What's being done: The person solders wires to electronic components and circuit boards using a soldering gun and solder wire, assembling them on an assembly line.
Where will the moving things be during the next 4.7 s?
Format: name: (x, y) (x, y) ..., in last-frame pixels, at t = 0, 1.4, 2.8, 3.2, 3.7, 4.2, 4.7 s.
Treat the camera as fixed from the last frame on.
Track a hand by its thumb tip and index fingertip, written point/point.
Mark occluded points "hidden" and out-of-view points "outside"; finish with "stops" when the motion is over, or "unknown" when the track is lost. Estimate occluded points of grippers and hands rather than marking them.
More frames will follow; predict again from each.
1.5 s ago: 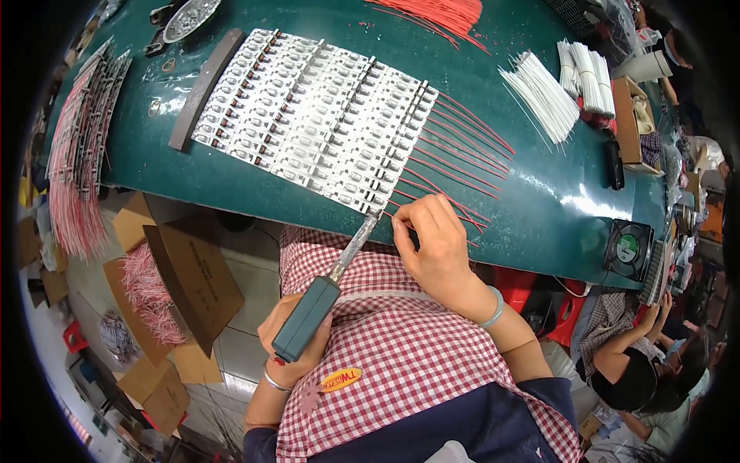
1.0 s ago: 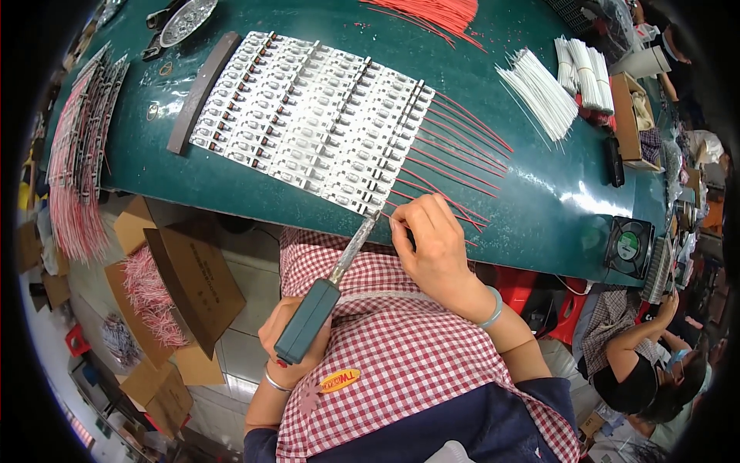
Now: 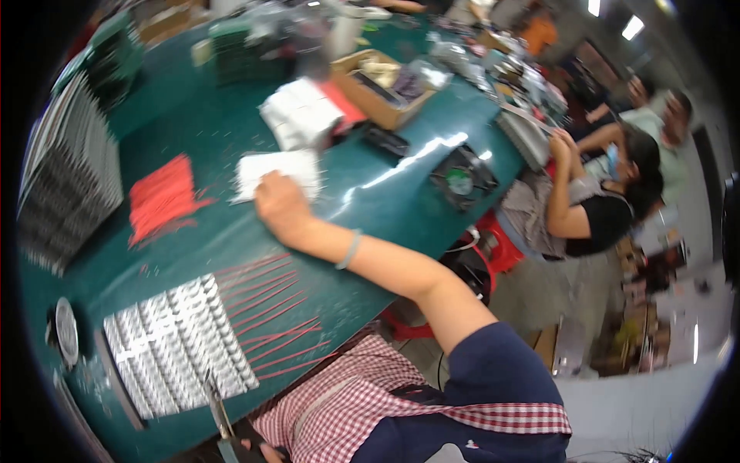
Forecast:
dark green soldering gun: (229, 446) (220, 431) (235, 372) (229, 378) (232, 387) (240, 381) (244, 395)
left hand: (263, 402)/(243, 392) (254, 427)/(220, 416) (253, 375)/(242, 372) (249, 377)/(233, 370) (253, 383)/(236, 378) (259, 385)/(247, 381) (263, 392)/(250, 388)
right hand: (264, 200)/(266, 198) (276, 236)/(272, 234) (248, 283)/(229, 272) (249, 283)/(228, 272) (252, 284)/(230, 275) (252, 288)/(231, 278) (252, 290)/(232, 279)

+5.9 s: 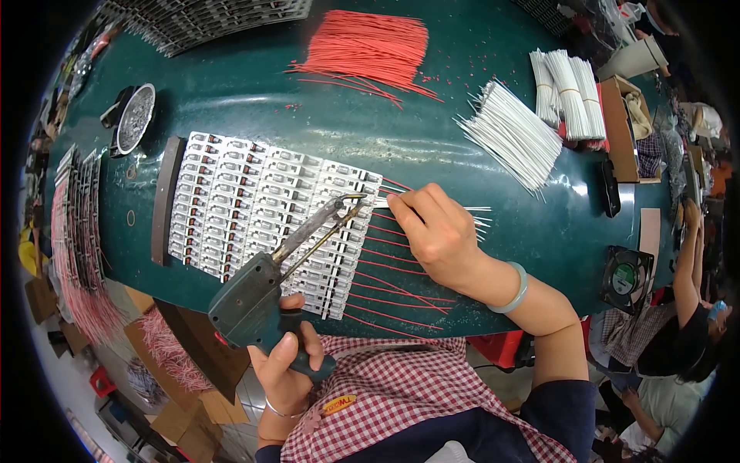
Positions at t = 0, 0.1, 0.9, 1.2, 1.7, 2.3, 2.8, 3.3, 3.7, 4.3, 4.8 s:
dark green soldering gun: (254, 301) (259, 302) (317, 317) (324, 315) (317, 324) (317, 326) (323, 326) (325, 326) (311, 334) (319, 334) (318, 336)
small bunch of white wires: (437, 212) (437, 212) (432, 224) (434, 224) (433, 224) (430, 232) (430, 233) (429, 233) (429, 233) (426, 244) (424, 244)
left hand: (291, 334)/(275, 290) (293, 334)/(278, 291) (341, 330)/(330, 318) (343, 332)/(334, 323) (339, 335)/(331, 326) (339, 338)/(327, 325) (340, 341)/(330, 328) (341, 342)/(332, 331) (337, 344)/(326, 333) (336, 350)/(327, 336) (337, 350)/(327, 339)
right hand: (407, 219)/(396, 198) (407, 218)/(397, 198) (407, 235)/(392, 211) (406, 235)/(393, 210) (405, 234)/(392, 210) (405, 240)/(392, 218) (403, 242)/(390, 219) (400, 244)/(388, 219) (401, 241)/(390, 220) (398, 250)/(387, 232) (397, 251)/(386, 232)

